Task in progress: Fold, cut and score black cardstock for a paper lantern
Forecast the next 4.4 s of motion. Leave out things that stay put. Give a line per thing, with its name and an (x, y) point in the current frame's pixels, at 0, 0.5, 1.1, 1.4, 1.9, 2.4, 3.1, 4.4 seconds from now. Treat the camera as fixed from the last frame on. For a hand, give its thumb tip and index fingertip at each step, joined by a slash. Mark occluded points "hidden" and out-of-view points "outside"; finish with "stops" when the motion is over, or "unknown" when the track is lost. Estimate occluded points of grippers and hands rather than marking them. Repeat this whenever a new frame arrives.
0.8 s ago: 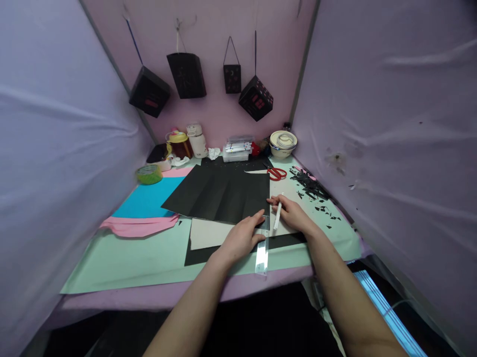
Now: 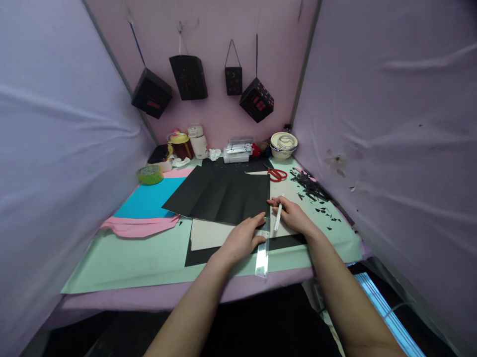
left hand: (264, 239)/(266, 213) (265, 240)/(267, 216) (265, 239)/(268, 216) (265, 239)/(268, 216) (264, 239)/(267, 216) (264, 237)/(267, 216) (264, 237)/(268, 217) (266, 237)/(272, 227)

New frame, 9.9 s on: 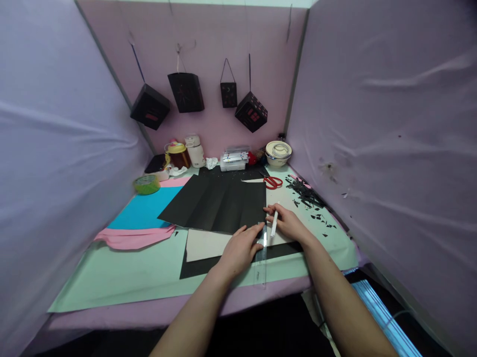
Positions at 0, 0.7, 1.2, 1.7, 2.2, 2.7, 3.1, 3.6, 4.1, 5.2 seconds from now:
clear plastic ruler: (261, 256) (261, 257) (262, 258) (261, 258) (261, 258) (260, 259) (260, 259) (260, 259) (261, 258) (233, 255)
white pen: (274, 224) (275, 224) (275, 224) (275, 223) (291, 216) (280, 207) (281, 208) (279, 210) (280, 209) (269, 224)
right hand: (268, 218)/(272, 217) (268, 218)/(271, 217) (268, 219)/(271, 216) (268, 218)/(271, 217) (276, 207)/(272, 202) (268, 212)/(270, 216) (267, 215)/(271, 220) (267, 216)/(271, 221) (268, 215)/(273, 221) (265, 222)/(261, 212)

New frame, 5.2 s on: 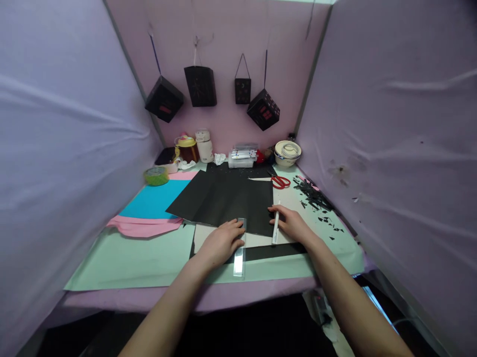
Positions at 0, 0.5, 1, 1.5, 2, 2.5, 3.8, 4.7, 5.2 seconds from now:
clear plastic ruler: (240, 250) (246, 252) (249, 256) (250, 256) (251, 256) (251, 257) (250, 257) (270, 254) (271, 242)
white pen: (277, 223) (272, 232) (275, 233) (275, 232) (275, 232) (276, 232) (277, 232) (294, 229) (289, 230)
left hand: (242, 241)/(246, 232) (247, 244)/(250, 225) (252, 248)/(253, 227) (251, 249)/(254, 227) (252, 248)/(253, 228) (253, 249)/(254, 228) (253, 249)/(253, 227) (275, 269)/(276, 235) (267, 253)/(271, 233)
right hand: (272, 220)/(269, 210) (266, 231)/(260, 217) (268, 232)/(262, 221) (268, 232)/(263, 221) (269, 232)/(263, 221) (269, 232)/(265, 222) (270, 230)/(265, 220) (287, 226)/(281, 214) (283, 228)/(278, 216)

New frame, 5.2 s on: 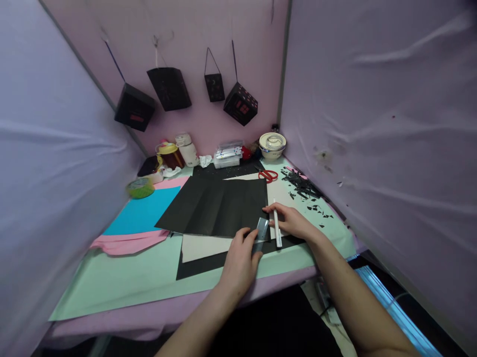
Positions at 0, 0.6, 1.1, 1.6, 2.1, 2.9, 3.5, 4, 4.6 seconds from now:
left hand: (256, 252)/(258, 232) (261, 260)/(260, 239) (254, 263)/(259, 241) (252, 256)/(259, 240) (255, 255)/(260, 239) (261, 254)/(265, 241) (262, 253)/(266, 243) (262, 253)/(265, 241) (263, 255)/(255, 223)

